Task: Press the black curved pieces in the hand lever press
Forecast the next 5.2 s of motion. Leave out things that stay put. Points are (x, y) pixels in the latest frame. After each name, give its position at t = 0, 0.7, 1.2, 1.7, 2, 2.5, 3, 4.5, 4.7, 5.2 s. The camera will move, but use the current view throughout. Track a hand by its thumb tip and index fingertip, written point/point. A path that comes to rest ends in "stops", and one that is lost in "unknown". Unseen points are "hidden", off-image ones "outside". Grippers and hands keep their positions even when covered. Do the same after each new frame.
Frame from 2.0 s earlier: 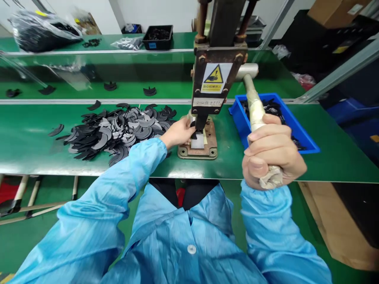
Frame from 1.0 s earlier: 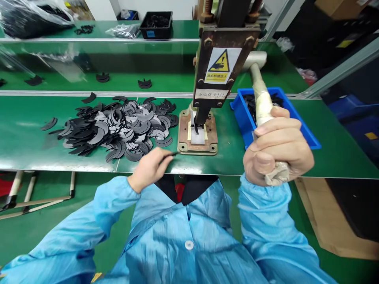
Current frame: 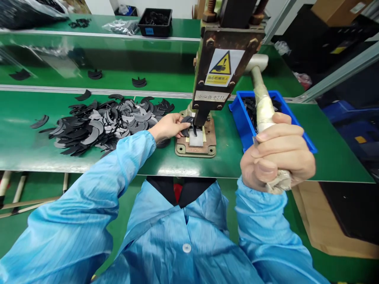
tape-wrapped press lever: (265, 109) (267, 109) outside stops
black curved piece: (195, 129) (195, 129) (186, 139) (190, 166) (187, 161) (186, 157) (191, 154) hidden hidden hidden
grey-black curved piece: (187, 124) (187, 127) (173, 141) (178, 164) (178, 161) (182, 168) (188, 166) hidden hidden hidden
thin black strip: (199, 128) (199, 128) (190, 141) (196, 168) (196, 165) (195, 166) hidden hidden hidden hidden
left hand: (193, 126)/(182, 126) (194, 123)/(183, 127) (179, 133)/(170, 144) (187, 157)/(174, 163) (183, 153)/(173, 159) (185, 161)/(174, 167) (193, 155)/(178, 164) (178, 148)/(175, 159) (178, 152)/(177, 161) (182, 155)/(178, 164)
right hand: (263, 162)/(257, 163) (269, 162)/(262, 162) (213, 136)/(222, 123) (183, 165)/(186, 163) (187, 165)/(186, 160) (190, 167)/(187, 163) (193, 165)/(190, 161) (238, 155)/(230, 153) (276, 134)/(271, 132) (276, 128)/(283, 124)

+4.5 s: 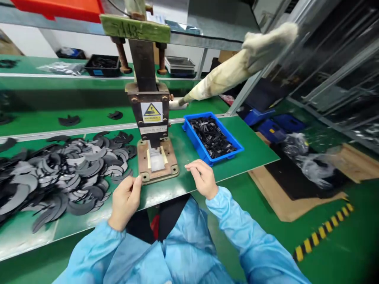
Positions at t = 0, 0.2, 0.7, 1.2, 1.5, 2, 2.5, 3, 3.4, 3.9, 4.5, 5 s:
tape-wrapped press lever: (228, 75) (228, 75) (228, 75) (228, 75) (228, 75) (228, 75) (220, 74) (193, 129) (193, 131) stops
thin black strip: hidden hidden (219, 136) (176, 166) (154, 188) (154, 187) (153, 150) stops
left hand: (138, 176)/(138, 188) (139, 180)/(141, 189) (144, 182)/(143, 192) (150, 188)/(149, 180) (152, 193)/(155, 185) (150, 189)/(151, 185) (146, 153)/(150, 151) (149, 154)/(154, 151) (143, 158)/(146, 153) (72, 219)/(66, 214) (79, 210)/(84, 196) (83, 207)/(79, 202)
right hand: (191, 166)/(186, 166) (213, 142)/(210, 141) (215, 137)/(218, 133) (183, 165)/(178, 160) (160, 187)/(154, 182) (161, 187)/(156, 183) (301, 53)/(211, 37) (189, 167)/(197, 170) (187, 171)/(192, 173) (186, 173)/(199, 167) (189, 173)/(191, 166) (190, 174)/(191, 169)

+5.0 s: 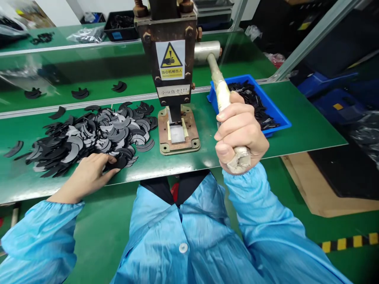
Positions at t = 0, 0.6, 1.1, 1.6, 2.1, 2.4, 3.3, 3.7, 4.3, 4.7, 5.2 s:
black curved piece: (117, 163) (127, 160) (161, 149) (166, 126) (167, 119) (171, 123) stops
grey-black curved piece: hidden hidden hidden hidden hidden hidden hidden (136, 126) (137, 121) (146, 123) (161, 124)
left hand: (118, 168)/(115, 164) (126, 164)/(125, 157) (164, 150)/(161, 148) (168, 128)/(162, 128) (177, 120)/(168, 123) (179, 123)/(171, 122) (135, 143)/(138, 134) (137, 142)/(140, 133) (141, 125)/(139, 125) (148, 123)/(148, 127) (166, 125)/(161, 123)

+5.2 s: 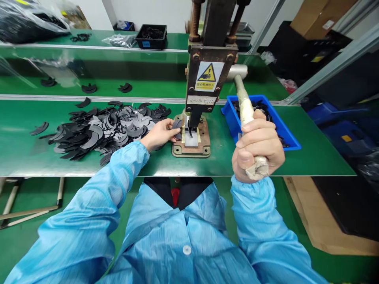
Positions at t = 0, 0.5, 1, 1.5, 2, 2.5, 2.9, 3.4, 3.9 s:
tape-wrapped press lever: (246, 110) (246, 110) (246, 111) (246, 110) (339, 2) (365, 4) stops
thin black strip: (194, 129) (194, 129) (194, 129) (194, 129) (190, 130) (189, 159) (189, 167) (196, 167) (192, 167)
black curved piece: (190, 129) (190, 129) (190, 129) (190, 129) (187, 128) (181, 158) (181, 165) (190, 165) (188, 167)
grey-black curved piece: (177, 128) (181, 127) (182, 126) (182, 127) (180, 130) (173, 157) (173, 166) (180, 164) (177, 163)
left hand: (182, 129)/(177, 127) (187, 127)/(179, 128) (188, 128)/(178, 126) (189, 128)/(181, 127) (188, 126)/(179, 129) (179, 154)/(172, 156) (181, 162)/(174, 164) (187, 163)/(179, 165) (185, 158)/(176, 157)

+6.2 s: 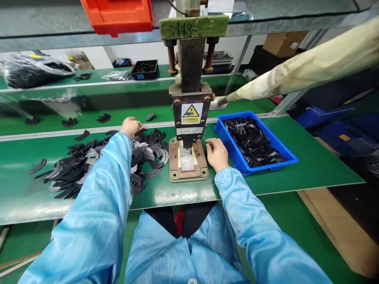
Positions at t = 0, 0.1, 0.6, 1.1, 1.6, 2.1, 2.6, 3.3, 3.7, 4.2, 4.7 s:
tape-wrapped press lever: (299, 73) (299, 73) (299, 73) (299, 73) (299, 73) (299, 73) (299, 73) (289, 90) (243, 147) (225, 142) (226, 141)
thin black strip: hidden hidden hidden hidden (250, 132) (184, 200) (179, 207) (184, 154) stops
left hand: (148, 114)/(143, 118) (144, 119)/(136, 119) (155, 160)/(153, 154) (171, 189)/(170, 186) (170, 188)/(169, 186) (177, 207)/(176, 191) (177, 211)/(179, 204) (177, 155)/(181, 152) (178, 155)/(183, 153) (160, 166)/(164, 160) (129, 161)/(134, 154)
right hand: (208, 144)/(205, 142) (206, 144)/(204, 145) (208, 149)/(205, 145) (253, 139)/(251, 134) (244, 134)/(250, 134) (192, 203)/(189, 196) (187, 207)/(183, 202) unknown

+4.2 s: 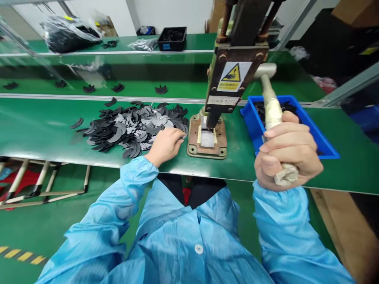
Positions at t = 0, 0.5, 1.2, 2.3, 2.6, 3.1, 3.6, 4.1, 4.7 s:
black curved piece: hidden (152, 127) (167, 119) (205, 129) (208, 130) stops
grey-black curved piece: hidden hidden hidden hidden hidden hidden (166, 127) (183, 135) (182, 122)
left hand: (181, 140)/(185, 135) (153, 132)/(156, 126) (171, 123)/(166, 122) (213, 129)/(203, 127) (208, 131)/(206, 129) (157, 135)/(154, 130) (166, 131)/(166, 124) (184, 137)/(183, 133) (179, 126)/(179, 126)
right hand: (268, 157)/(259, 156) (266, 158)/(262, 158) (264, 157)/(266, 160) stops

